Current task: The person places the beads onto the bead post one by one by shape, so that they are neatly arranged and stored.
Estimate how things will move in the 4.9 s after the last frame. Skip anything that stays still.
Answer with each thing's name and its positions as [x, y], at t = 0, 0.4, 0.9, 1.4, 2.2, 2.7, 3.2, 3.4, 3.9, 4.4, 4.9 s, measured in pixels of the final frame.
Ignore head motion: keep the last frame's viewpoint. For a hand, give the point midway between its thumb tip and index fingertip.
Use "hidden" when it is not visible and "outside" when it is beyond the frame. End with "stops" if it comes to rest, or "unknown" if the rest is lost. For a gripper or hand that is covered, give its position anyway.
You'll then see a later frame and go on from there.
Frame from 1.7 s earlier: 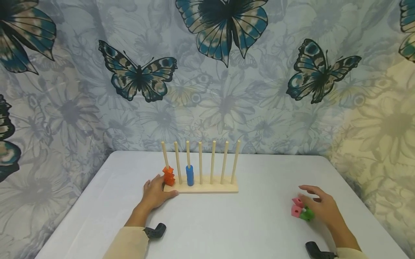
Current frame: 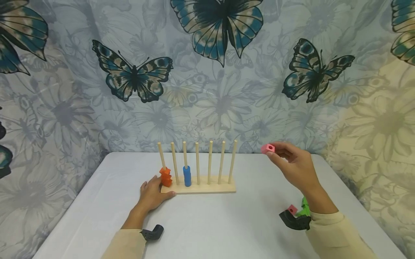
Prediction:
pink square bead: [268, 149] [246, 140] [225, 133] [215, 133] [211, 145] [210, 151] [209, 156] [209, 159] [208, 169] [208, 181] [209, 183]
right hand: [276, 152] [253, 143] [231, 134] [221, 134] [216, 144] [217, 148] [216, 155] [216, 158] [216, 169] [217, 177] [225, 176]

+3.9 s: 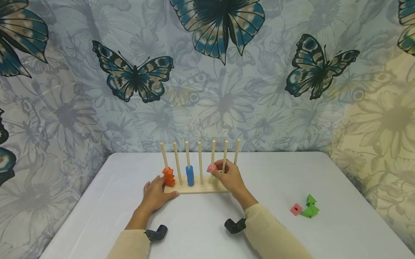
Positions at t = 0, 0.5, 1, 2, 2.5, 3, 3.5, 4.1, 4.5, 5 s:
pink square bead: [211, 168] [211, 181] stops
pink square bead: [296, 209] [296, 209] [296, 209] [296, 209] [296, 209] [296, 209] [293, 208] [300, 200] [294, 189] [279, 165]
right hand: [219, 168] [220, 177] [228, 176] [289, 182] [309, 195] [305, 204] [299, 208] [304, 202] [296, 191] [284, 166]

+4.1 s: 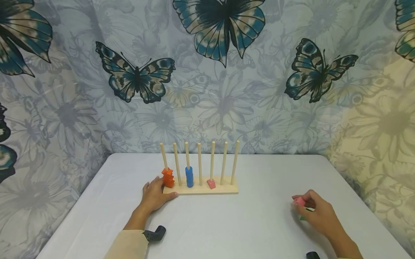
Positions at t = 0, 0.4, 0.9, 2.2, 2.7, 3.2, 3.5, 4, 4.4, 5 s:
pink square bead: [299, 201] [293, 191] [277, 166] [220, 134] [216, 139] [212, 143] [212, 150] [212, 154] [212, 158] [212, 166]
right hand: [303, 204] [295, 193] [283, 168] [226, 135] [221, 138] [218, 141] [218, 146] [219, 149] [219, 157] [218, 166]

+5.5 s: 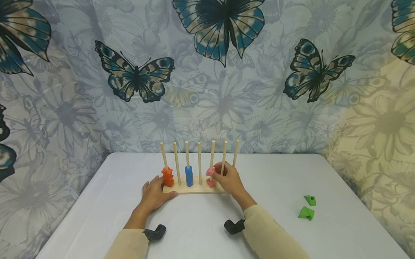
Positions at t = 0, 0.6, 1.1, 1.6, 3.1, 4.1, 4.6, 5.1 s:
green triangular bead: [311, 200] [311, 200] [311, 200] hidden hidden [318, 187] [308, 167] [283, 149]
right hand: [218, 172] [223, 169] [240, 163] [286, 160] [315, 191] [324, 187] [315, 168] [290, 151]

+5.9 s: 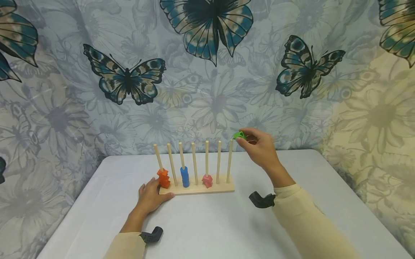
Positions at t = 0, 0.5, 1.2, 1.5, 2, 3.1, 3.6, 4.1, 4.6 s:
green triangular bead: [239, 135] [231, 138] [231, 149] [230, 156] [229, 167] [227, 181] stops
right hand: [244, 136] [236, 139] [233, 150] [232, 157] [232, 168] [242, 175] [261, 175] [287, 183] [302, 193]

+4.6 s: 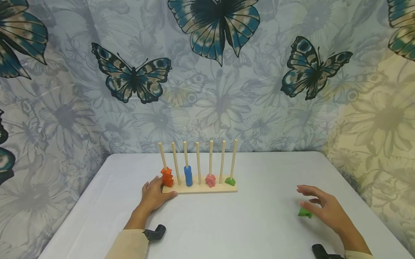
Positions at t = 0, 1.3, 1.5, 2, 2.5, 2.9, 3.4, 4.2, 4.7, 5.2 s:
green triangular bead: [303, 212] [296, 205] [298, 205] [293, 187] [277, 159] [257, 144] [241, 136] [236, 141] [234, 154] [232, 168]
right hand: [306, 195] [303, 201] [302, 204] [300, 189] [284, 161] [264, 146] [247, 137] [240, 143] [238, 154] [236, 169]

